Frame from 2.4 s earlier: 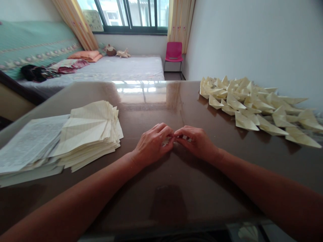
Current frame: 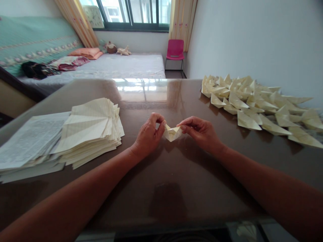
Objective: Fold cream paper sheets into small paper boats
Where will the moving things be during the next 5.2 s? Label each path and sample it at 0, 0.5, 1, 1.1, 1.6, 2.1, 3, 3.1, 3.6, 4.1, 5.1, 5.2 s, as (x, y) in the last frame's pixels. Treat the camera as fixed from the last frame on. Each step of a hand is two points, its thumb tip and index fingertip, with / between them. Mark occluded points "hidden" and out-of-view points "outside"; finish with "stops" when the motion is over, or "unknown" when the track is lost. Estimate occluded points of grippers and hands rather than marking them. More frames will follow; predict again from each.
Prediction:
folded cream paper boat: (173, 133) (173, 138) (174, 138) (175, 138) (176, 129) (176, 124) (174, 133) (174, 133) (176, 131) (175, 135) (177, 132) (177, 132)
left hand: (165, 123)/(163, 123) (167, 128)/(168, 127) (173, 134)/(170, 129) (174, 135)/(170, 129) (172, 131)/(169, 131) (168, 126)/(165, 131) (168, 135)/(168, 136) (168, 135)/(168, 136) (169, 134)/(164, 135) (173, 136)/(174, 134) (174, 135)/(162, 140) (174, 135)/(163, 138)
right hand: (181, 128)/(179, 128) (179, 131)/(177, 132) (179, 131)/(178, 132) (180, 130)/(178, 131) (184, 121)/(185, 123) (188, 117)/(189, 118) (179, 138)/(178, 138) (180, 137)/(181, 137) (184, 132)/(190, 132) (181, 139)/(181, 136) (181, 136)/(188, 134) (181, 135)/(188, 131)

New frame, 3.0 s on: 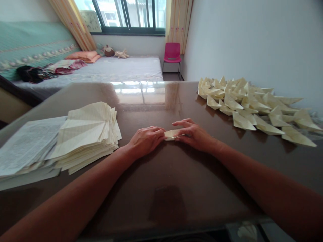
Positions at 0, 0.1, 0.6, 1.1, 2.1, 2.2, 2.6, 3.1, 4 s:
left hand: (166, 138)/(166, 138) (166, 138)/(165, 139) (166, 136)/(162, 138) (170, 139)/(171, 136) (171, 138)/(160, 142) (171, 137)/(161, 141) (172, 142)/(170, 141) (172, 141)/(168, 143) (167, 141)/(167, 133)
right hand: (177, 140)/(176, 140) (177, 140)/(178, 139) (181, 135)/(187, 134) (178, 141)/(178, 138) (178, 138)/(185, 136) (178, 138)/(184, 134) (177, 137)/(181, 128) (173, 138)/(178, 137) (176, 125)/(174, 130)

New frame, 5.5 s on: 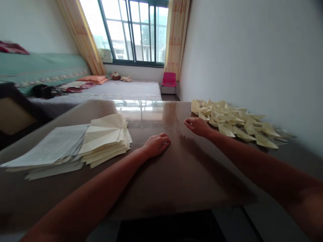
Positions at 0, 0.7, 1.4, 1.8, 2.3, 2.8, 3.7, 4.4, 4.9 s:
creased cream paper sheet: (102, 132) (102, 132) (102, 132) (102, 132) (109, 131) (110, 130) (110, 128) (125, 123) (164, 142)
left hand: (168, 144)/(170, 144) (116, 144)/(120, 130) (110, 144)/(112, 138) (114, 146)/(115, 138) (109, 146)/(112, 139) unknown
right hand: (186, 123)/(186, 124) (174, 132)/(173, 133) (175, 133)/(174, 133) (175, 133)/(174, 134) (176, 133)/(174, 133) (176, 133)/(174, 134) (175, 133)/(173, 134) (176, 131)/(173, 129) (176, 144)/(173, 146)

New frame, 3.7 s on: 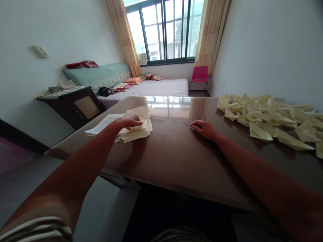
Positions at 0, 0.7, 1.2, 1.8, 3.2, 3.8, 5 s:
creased cream paper sheet: (138, 116) (147, 112) (176, 131) (179, 124) stops
left hand: (143, 125)/(140, 124) (157, 120)/(152, 123) (181, 124)/(182, 128) (173, 129)/(169, 115) (180, 142)/(185, 134) (178, 139)/(182, 135) (175, 137)/(180, 137)
right hand: (193, 126)/(191, 127) (194, 125)/(191, 123) (190, 136)/(188, 138) (190, 128)/(196, 131) (192, 130)/(187, 127) (186, 135)/(185, 137) (186, 139)/(187, 139)

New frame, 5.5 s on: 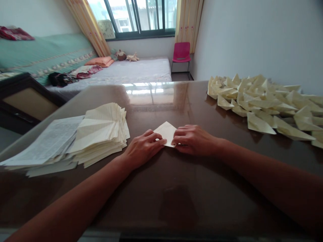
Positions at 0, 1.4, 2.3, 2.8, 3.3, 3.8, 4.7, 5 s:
left hand: (162, 146)/(167, 143) (162, 143)/(167, 139) (164, 148)/(167, 144) (164, 149)/(165, 147) (164, 149)/(164, 148) (164, 145)/(162, 130) (162, 148)/(169, 146) (162, 149)/(171, 147)
right hand: (177, 148)/(174, 147) (178, 135)/(173, 131) (178, 135)/(172, 135) (178, 133)/(174, 129) (174, 163)/(176, 146) (184, 142)/(183, 144) (180, 141)/(175, 142) (185, 144)/(177, 145)

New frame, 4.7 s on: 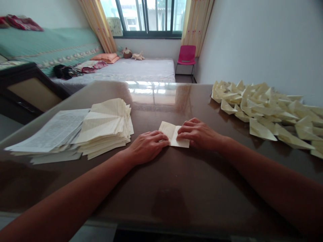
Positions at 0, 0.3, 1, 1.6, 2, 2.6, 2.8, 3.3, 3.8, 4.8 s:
creased cream paper sheet: (174, 134) (174, 134) (175, 125) (172, 133) (170, 132) (169, 132) (169, 131) (168, 130) (168, 130) (170, 130)
left hand: (165, 146)/(172, 144) (165, 147)/(173, 145) (164, 134)/(161, 133) (168, 144)/(168, 144) (166, 147)/(169, 146) (164, 147)/(166, 146) (164, 147)/(171, 141) (163, 148)/(170, 144) (163, 148)/(169, 144) (164, 147)/(172, 142)
right hand: (183, 141)/(178, 141) (188, 143)/(179, 144) (182, 123)/(176, 119) (182, 142)/(177, 127) (181, 146)/(180, 147) (179, 140)/(177, 133) (179, 139)/(178, 136) (179, 137)/(178, 138) (178, 136)/(178, 138) (182, 149)/(178, 146)

